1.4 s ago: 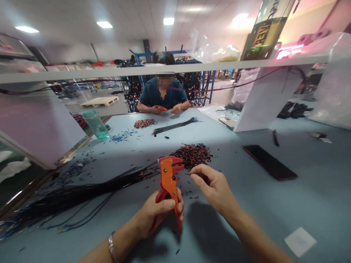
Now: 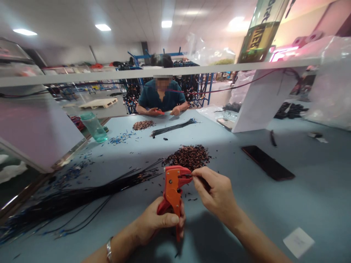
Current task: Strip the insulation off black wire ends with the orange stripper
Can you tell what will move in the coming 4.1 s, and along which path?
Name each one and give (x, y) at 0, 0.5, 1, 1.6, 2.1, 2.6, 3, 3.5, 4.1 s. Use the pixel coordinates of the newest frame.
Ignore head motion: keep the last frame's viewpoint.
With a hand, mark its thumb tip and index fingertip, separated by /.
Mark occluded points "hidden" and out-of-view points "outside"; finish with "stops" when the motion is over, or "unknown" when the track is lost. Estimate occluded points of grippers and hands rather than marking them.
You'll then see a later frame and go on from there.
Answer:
orange and red wire stripper: (173, 194) (172, 195) (172, 195) (172, 193) (162, 183) (166, 186) (169, 189) (158, 190) (184, 202)
short black wire piece: (192, 175) (192, 176) (192, 176) (191, 174) (198, 168) (188, 175) (184, 183) (183, 181) hidden
left hand: (180, 219)/(182, 215) (181, 217)/(178, 220) (184, 217)/(177, 221) (180, 209)/(176, 213) (170, 193)/(171, 196) (174, 202)/(179, 199) (175, 214)/(182, 209) (171, 200)/(171, 193) (178, 205)/(176, 193)
right hand: (196, 177)/(191, 179) (196, 177)/(191, 181) (196, 178)/(192, 183) (194, 176)/(191, 181) (202, 167)/(200, 172) (193, 177)/(190, 179) (189, 185)/(185, 190) (187, 181)/(186, 187) (186, 201)/(188, 203)

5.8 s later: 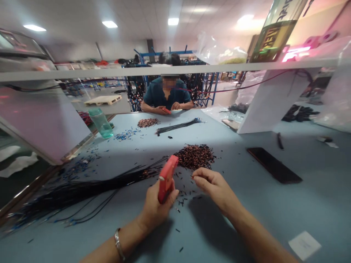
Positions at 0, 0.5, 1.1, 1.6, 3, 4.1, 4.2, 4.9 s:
orange and red wire stripper: (167, 180) (173, 182) (179, 189) (179, 189) (178, 191) (178, 189) (177, 189) (173, 182)
short black wire piece: (192, 177) (194, 169) stops
left hand: (177, 190)/(175, 189) (178, 198)/(183, 196) (184, 214)/(189, 209) (184, 214)/(189, 208) (189, 212)/(184, 211) (188, 204)/(181, 210) (186, 200)/(179, 208) (181, 197)/(183, 195)
right hand: (194, 178)/(195, 183) (199, 173)/(195, 175) (202, 173)/(197, 174) (201, 173)/(196, 174) (202, 172)/(197, 175) (203, 172)/(196, 177) (204, 171)/(198, 175) (200, 173)/(196, 177)

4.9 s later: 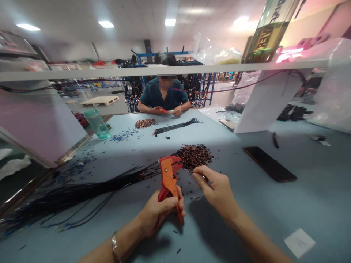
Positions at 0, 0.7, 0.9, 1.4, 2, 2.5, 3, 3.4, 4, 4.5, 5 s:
orange and red wire stripper: (170, 183) (173, 188) (173, 188) (168, 188) (166, 185) (177, 195) (188, 201) (189, 203) (189, 202) (187, 201) (183, 196)
short black wire piece: (192, 172) (188, 180) (188, 179) (186, 177) (184, 180) hidden hidden hidden hidden hidden hidden
left hand: (178, 199)/(180, 196) (180, 210)/(185, 205) (181, 208)/(185, 202) (181, 208)/(182, 201) (178, 200)/(180, 198) (181, 206)/(183, 194) (182, 205)/(181, 191) (182, 205)/(181, 191) (181, 205)/(180, 192) (179, 202)/(177, 201) (177, 201)/(175, 207)
right hand: (197, 174)/(194, 178) (191, 181)/(188, 185) (193, 180)/(188, 183) (187, 179)/(190, 187) (187, 181)/(184, 183) (187, 182)/(188, 190) (190, 198)/(194, 200) (191, 198)/(191, 200) (190, 198)/(191, 201) (187, 198)/(191, 205) (185, 200)/(188, 206)

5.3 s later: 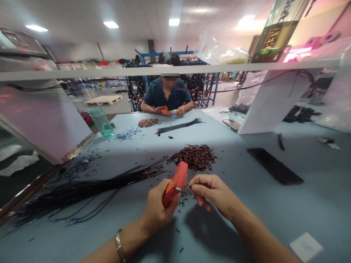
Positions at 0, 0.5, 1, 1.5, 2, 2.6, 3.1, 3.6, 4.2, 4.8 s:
orange and red wire stripper: (175, 186) (153, 173) (173, 182) (178, 191) stops
short black wire piece: (189, 186) (192, 174) (194, 172) (196, 173) (197, 173) (198, 173) (198, 175) stops
left hand: (178, 193)/(176, 194) (165, 178)/(165, 176) (174, 196)/(184, 197) (177, 217)/(187, 212) (177, 218)/(187, 213) (179, 218)/(188, 212) (183, 219)/(187, 213) (187, 217)/(185, 215) (189, 215)/(182, 216) (191, 211)/(183, 215)
right hand: (189, 187)/(189, 192) (195, 177)/(193, 176) (197, 174)/(196, 176) (198, 174)/(199, 178) (201, 174)/(197, 176) (201, 174)/(198, 177) (201, 174)/(200, 181) stops

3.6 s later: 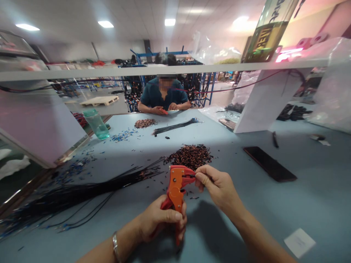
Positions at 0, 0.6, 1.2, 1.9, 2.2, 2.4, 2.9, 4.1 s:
orange and red wire stripper: (175, 194) (175, 194) (175, 194) (174, 191) (165, 183) (166, 183) (172, 189) (173, 191)
short black wire piece: (194, 175) (195, 176) (195, 175) (195, 175) (202, 168) (200, 169) (194, 173) (186, 180)
left hand: (183, 219)/(182, 216) (185, 217)/(178, 217) (187, 213)/(180, 217) (184, 211)/(178, 216) (176, 195)/(173, 201) (175, 195)/(176, 199) (179, 208)/(182, 204) (176, 200)/(176, 195)
right hand: (197, 173)/(197, 181) (197, 174)/(198, 182) (197, 173)/(198, 183) (197, 173)/(198, 183) (204, 166)/(206, 176) (201, 167)/(203, 177) (198, 172)/(196, 176) (188, 177)/(190, 188)

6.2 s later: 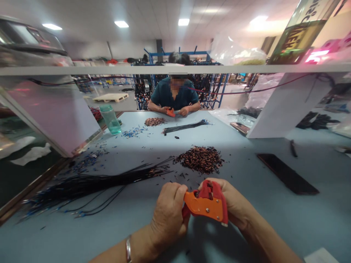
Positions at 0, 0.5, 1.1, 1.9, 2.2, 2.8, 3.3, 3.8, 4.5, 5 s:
orange and red wire stripper: (203, 205) (206, 208) (204, 209) (200, 204) (198, 200) (161, 170) (157, 167) stops
left hand: (187, 205)/(190, 192) (188, 207)/(191, 193) (188, 208)/(191, 197) (188, 206)/(188, 210) (187, 206)/(187, 207) (173, 179)/(173, 176) (168, 173)/(167, 171) (165, 171)/(166, 171) (166, 170)/(167, 169) (161, 168)/(164, 167)
right hand: (200, 198)/(202, 195) (204, 201)/(203, 201) (207, 204)/(205, 203) (205, 207)/(201, 207) (202, 207)/(199, 206) (205, 182)/(206, 183) (204, 180)/(206, 188) (201, 205)/(199, 208) (214, 192)/(208, 195) (193, 251)/(183, 250)

